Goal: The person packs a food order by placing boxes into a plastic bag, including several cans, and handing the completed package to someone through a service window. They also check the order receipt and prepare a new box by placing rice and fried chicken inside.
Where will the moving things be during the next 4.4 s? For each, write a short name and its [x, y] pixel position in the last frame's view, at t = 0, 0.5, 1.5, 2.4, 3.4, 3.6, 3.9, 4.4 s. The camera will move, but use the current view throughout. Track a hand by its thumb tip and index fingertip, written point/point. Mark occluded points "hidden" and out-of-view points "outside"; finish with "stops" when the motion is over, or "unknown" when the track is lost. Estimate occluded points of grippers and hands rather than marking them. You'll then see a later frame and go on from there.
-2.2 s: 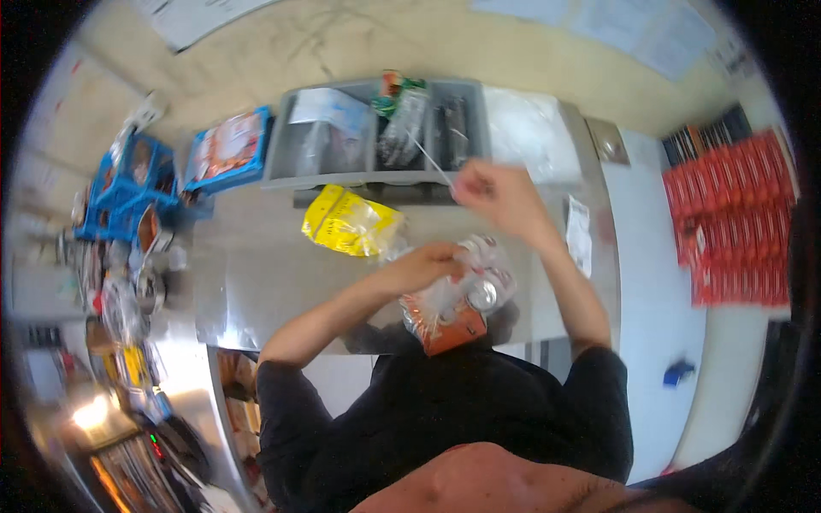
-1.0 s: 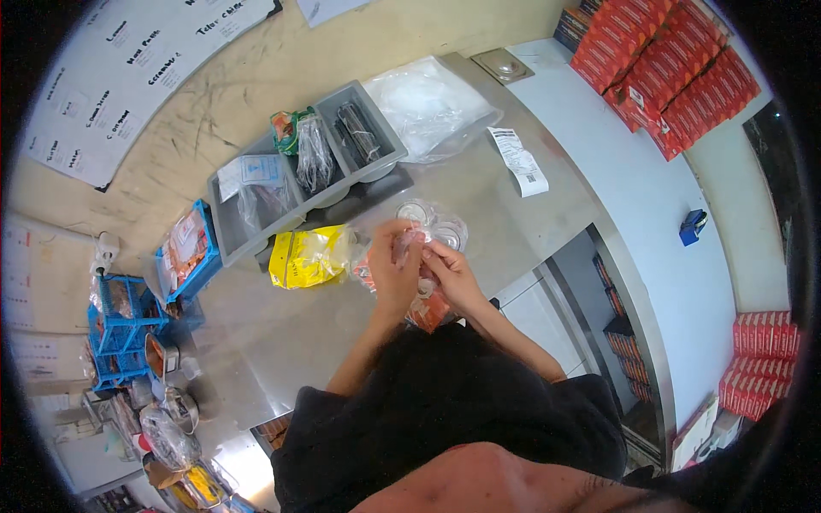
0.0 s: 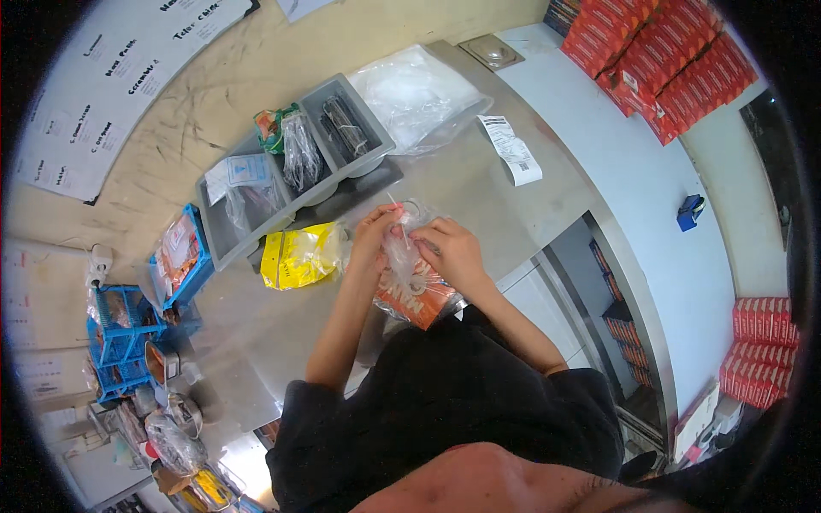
clear plastic bag with food boxes and cups: [413, 276] [412, 273] [415, 276] [408, 273] [544, 173] [596, 169] [630, 165] [633, 166]
thin white zip tie: [400, 224] [417, 226] [421, 231] [421, 223] hidden hidden hidden hidden
short printed receipt: [512, 150] [512, 150] [512, 150] [512, 150] [652, 250] stops
left hand: [397, 209]/[397, 205] [407, 222]/[407, 214] [410, 227]/[415, 217] [416, 238]/[415, 225] [566, 132]/[560, 123] [617, 131]/[617, 124] [653, 149]/[653, 150] [671, 228]/[671, 229]
right hand: [424, 244]/[418, 234] [427, 222]/[423, 213] [433, 219]/[428, 212] [439, 226]/[434, 221] [648, 259]/[658, 263] [657, 262]/[670, 267] [681, 237]/[685, 235] [681, 217]/[678, 221]

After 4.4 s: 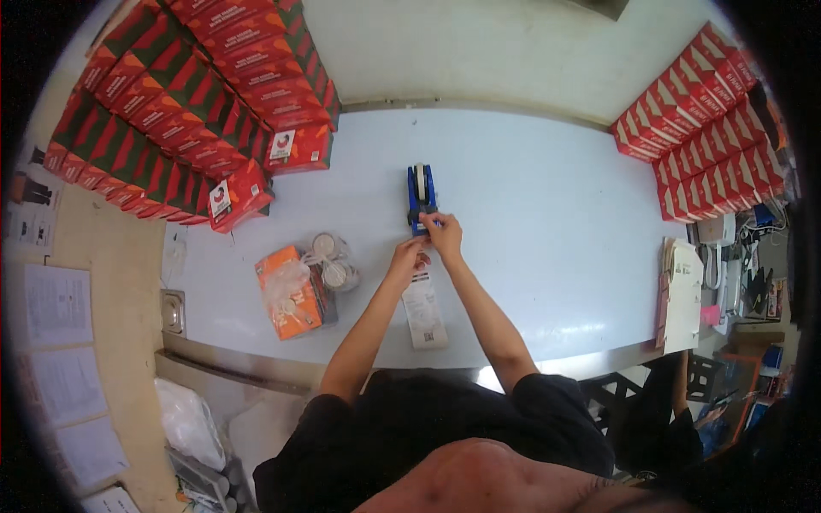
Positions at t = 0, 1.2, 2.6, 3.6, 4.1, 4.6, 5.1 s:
clear plastic bag with food boxes and cups: [305, 285] [305, 285] [303, 275] [373, 318] [521, 86] outside outside
short printed receipt: [423, 308] [424, 310] [327, 304] [400, 333] [565, 134] outside outside
left hand: [423, 247]/[427, 242] [390, 304]/[389, 300] [270, 299]/[286, 285] [335, 316]/[355, 305] [399, 133]/[448, 110] outside outside
right hand: [423, 215]/[427, 218] [441, 290]/[453, 287] [349, 257]/[342, 236] [403, 290]/[393, 274] [616, 36]/[583, 23] outside outside

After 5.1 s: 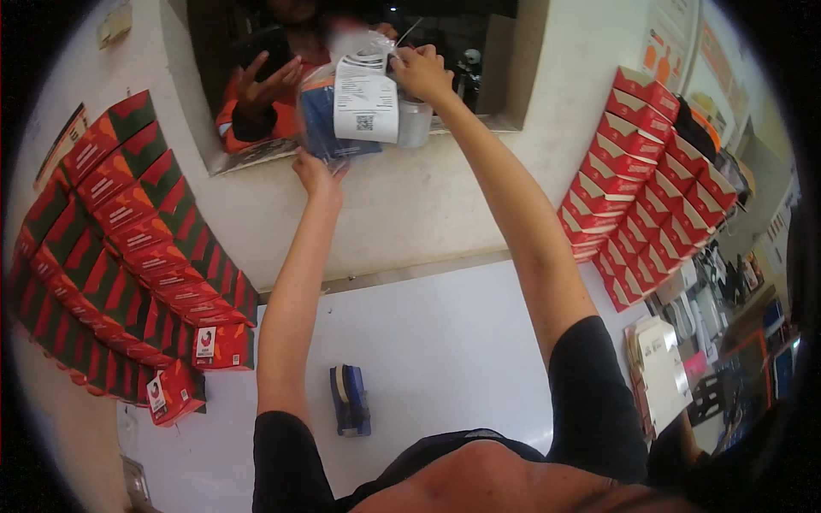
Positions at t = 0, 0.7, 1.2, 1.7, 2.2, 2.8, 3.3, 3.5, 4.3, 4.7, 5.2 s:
clear plastic bag with food boxes and cups: [355, 103] [389, 80] [501, 100] [501, 100] hidden hidden hidden hidden hidden hidden hidden
short printed receipt: [366, 101] [394, 77] [485, 89] hidden hidden hidden hidden hidden hidden hidden hidden
left hand: [299, 146]/[308, 146] [259, 427]/[264, 406] [483, 503]/[487, 492] outside outside unknown
right hand: [390, 60]/[403, 52] [426, 74]/[446, 59] outside unknown

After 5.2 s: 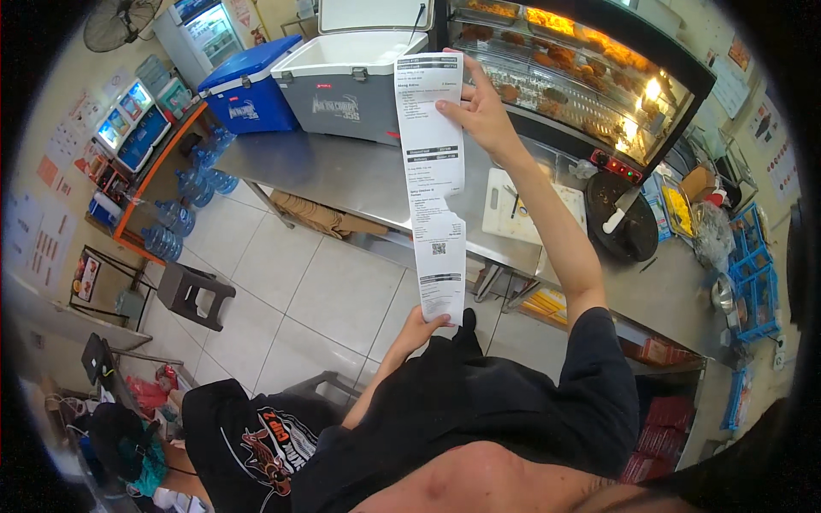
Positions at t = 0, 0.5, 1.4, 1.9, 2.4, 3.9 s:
long printed order receipt: [434, 186] [425, 188] [360, 166] [285, 136] [283, 95] [690, 435]
left hand: [447, 316]/[451, 306] [430, 303]/[420, 248] [378, 192]/[375, 199] [277, 154]/[285, 153] [313, 149]/[331, 131] [621, 426]/[615, 440]
right hand: [439, 106]/[450, 57] [424, 121]/[430, 73] [380, 188]/[384, 197] [315, 148]/[309, 147] [313, 148]/[316, 147] [650, 429]/[648, 432]

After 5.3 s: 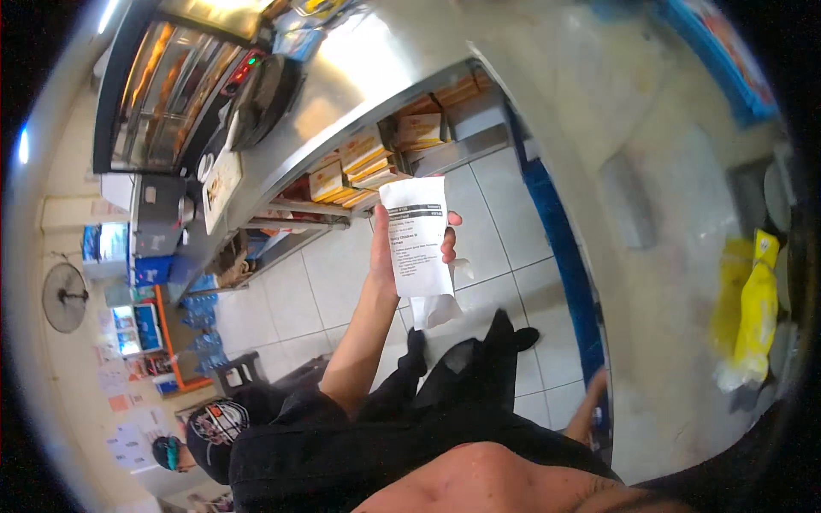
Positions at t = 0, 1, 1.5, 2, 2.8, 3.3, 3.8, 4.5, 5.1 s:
long printed order receipt: [418, 244] [204, 346] [166, 322] [118, 264] [113, 234] [112, 216] [138, 239] [190, 276] [212, 253]
red and white takeout box: hidden [188, 300] [176, 255] [166, 249] [166, 249] [166, 249] [166, 249] [192, 247] [207, 207]
paper-wrapped rice portion: hidden hidden hidden [131, 240] [175, 231] [144, 231] [168, 256] [193, 254] [190, 230]
gray cooler lid with white underside: hidden [123, 182] [123, 182] [123, 182] [132, 184] [138, 185] [137, 196] [136, 213] [136, 213]
left hand: [367, 203]/[436, 184] [193, 329]/[199, 323] [161, 323]/[169, 312] [110, 263]/[115, 259] unknown
right hand: [618, 361]/[622, 363] [166, 272]/[177, 273] [170, 243]/[166, 242] [129, 222]/[127, 220] [176, 233]/[176, 226] [142, 230]/[148, 224] [173, 261]/[174, 252] [207, 251]/[209, 245] [204, 232]/[204, 218]

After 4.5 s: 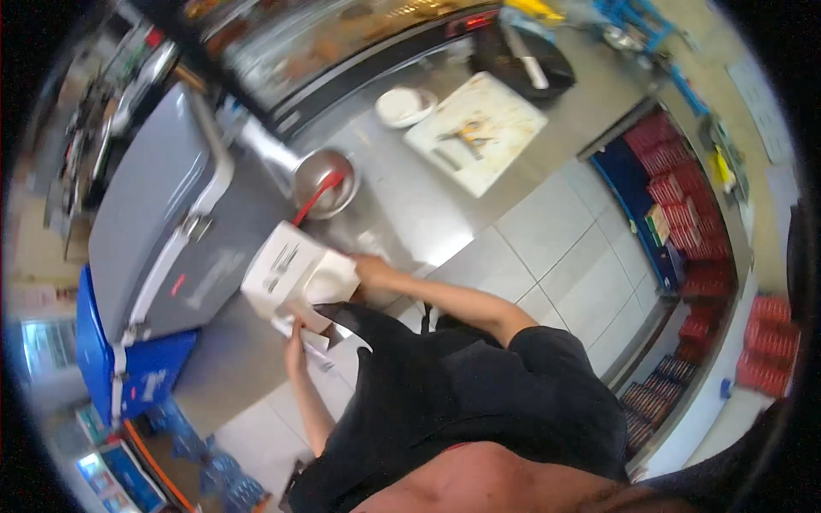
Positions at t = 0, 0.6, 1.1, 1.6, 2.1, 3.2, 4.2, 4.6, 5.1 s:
long printed order receipt: [305, 342] [472, 237] [587, 119] [479, 64] [458, 45] [561, 62] [312, 160] [309, 154] [338, 202]
red and white takeout box: [301, 278] [491, 150] [610, 100] [601, 72] [604, 65] stops
paper-wrapped rice portion: [328, 285] [509, 173] [607, 106] [602, 79] [618, 48] hidden hidden hidden hidden
food warmer sliding glass door: [291, 26] [291, 26] [291, 26] [291, 26] [291, 26] [291, 26] [292, 35] [303, 30] outside
left hand: [298, 320]/[303, 327] [475, 203]/[462, 194] [600, 112]/[594, 117] [492, 59]/[480, 55] [472, 42]/[471, 35] [563, 58]/[560, 48] [280, 171]/[271, 129] [274, 171]/[276, 121] [308, 210]/[296, 187]
right hand: [361, 270]/[353, 261] [524, 179]/[525, 159] [600, 114]/[600, 110] [599, 73]/[602, 71] [583, 41]/[576, 33] [543, 17]/[515, 22] [237, 59]/[220, 61] [237, 55]/[229, 55] outside

